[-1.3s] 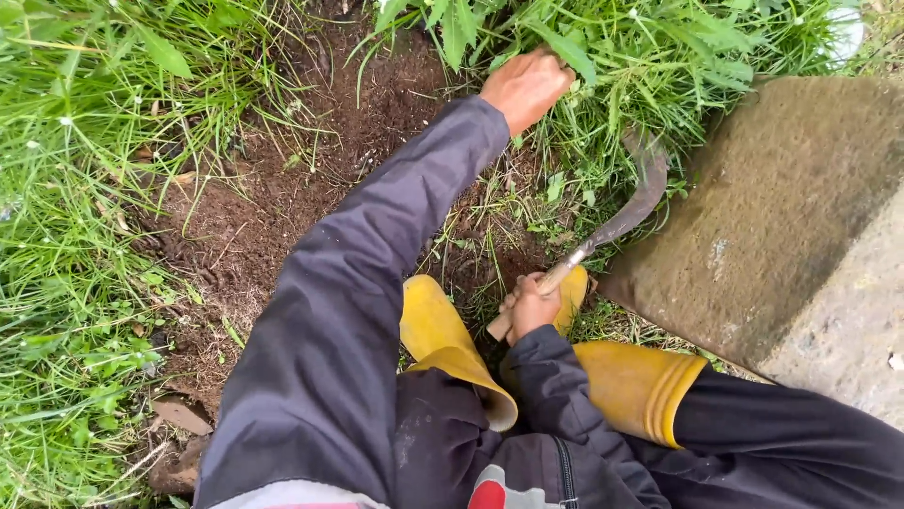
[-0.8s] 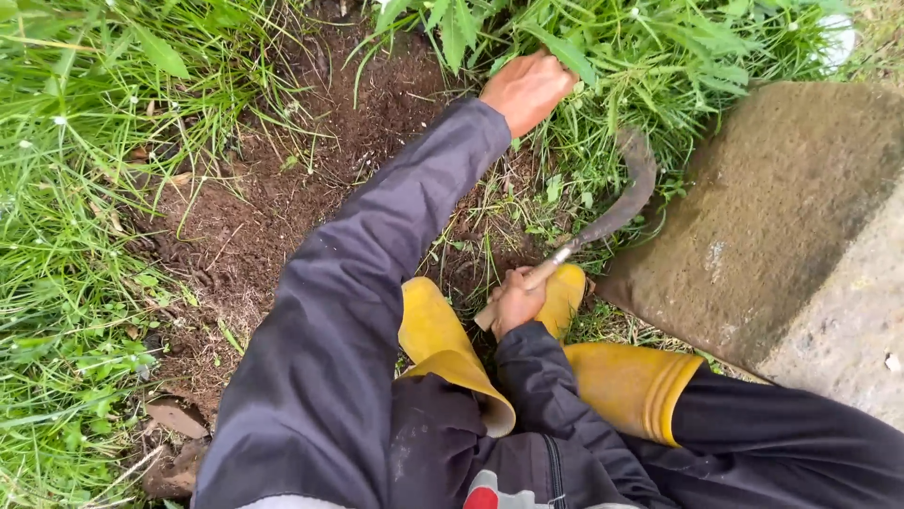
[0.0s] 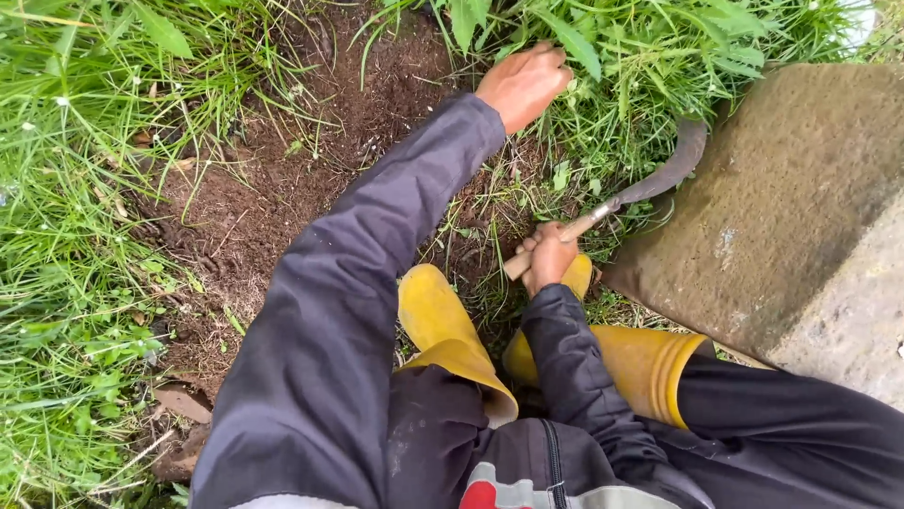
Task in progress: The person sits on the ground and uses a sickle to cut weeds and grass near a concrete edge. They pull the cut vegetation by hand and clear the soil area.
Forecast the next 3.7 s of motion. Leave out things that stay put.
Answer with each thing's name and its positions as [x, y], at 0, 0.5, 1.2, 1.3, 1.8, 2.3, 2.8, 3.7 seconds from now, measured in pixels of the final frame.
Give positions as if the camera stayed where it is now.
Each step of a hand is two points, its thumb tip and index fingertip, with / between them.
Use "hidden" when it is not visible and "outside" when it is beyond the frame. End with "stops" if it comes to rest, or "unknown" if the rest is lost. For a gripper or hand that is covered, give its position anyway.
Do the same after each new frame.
curved sickle with wooden handle: [621, 199] [604, 214] [594, 226] [608, 220] [591, 214] [592, 227] [605, 245] [616, 253]
bunch of green grass and weeds: [579, 76] [589, 84] [579, 59] [574, 56] [536, 55] [497, 19] [606, 114] [612, 128]
left hand: [538, 99]/[554, 90] [544, 100]/[563, 89] [534, 67]/[560, 56] [530, 71]/[557, 60] [487, 80]/[523, 58] [449, 40]/[484, 17] [566, 148]/[599, 108] [588, 150]/[601, 140]
right hand: [546, 231]/[546, 232] [538, 246]/[539, 252] [524, 263]/[531, 264] [536, 243]/[539, 246] [530, 247]/[533, 251] [522, 265]/[527, 265] [523, 274]/[530, 275] [540, 270]/[545, 272]

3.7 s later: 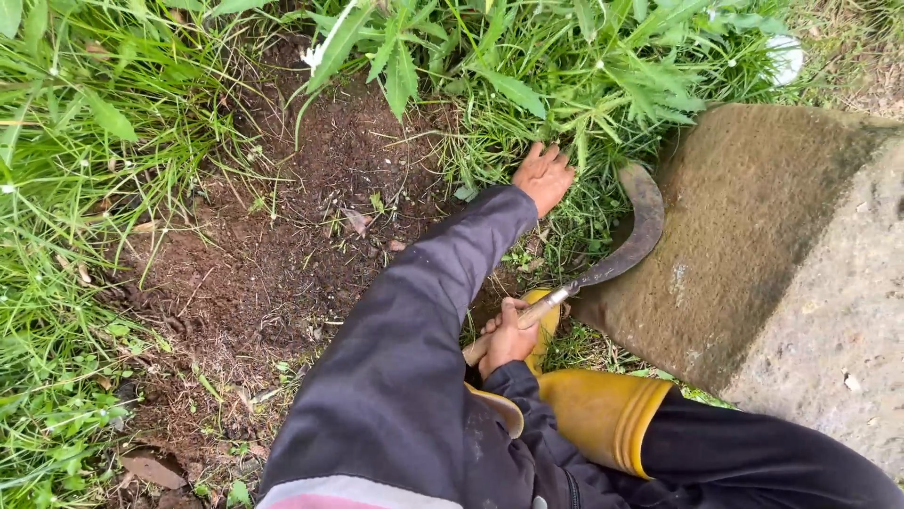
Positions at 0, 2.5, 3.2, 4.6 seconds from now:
curved sickle with wooden handle: [582, 281] [539, 237] [543, 245] [554, 209]
bunch of green grass and weeds: [572, 158] [453, 192] [441, 208] [441, 208]
left hand: [551, 180]/[563, 170] [413, 86]/[411, 97] [437, 147]/[474, 135] [470, 126]/[489, 108]
right hand: [509, 301]/[514, 303] [488, 286]/[495, 279] [486, 291]/[490, 286] [508, 277]/[516, 262]

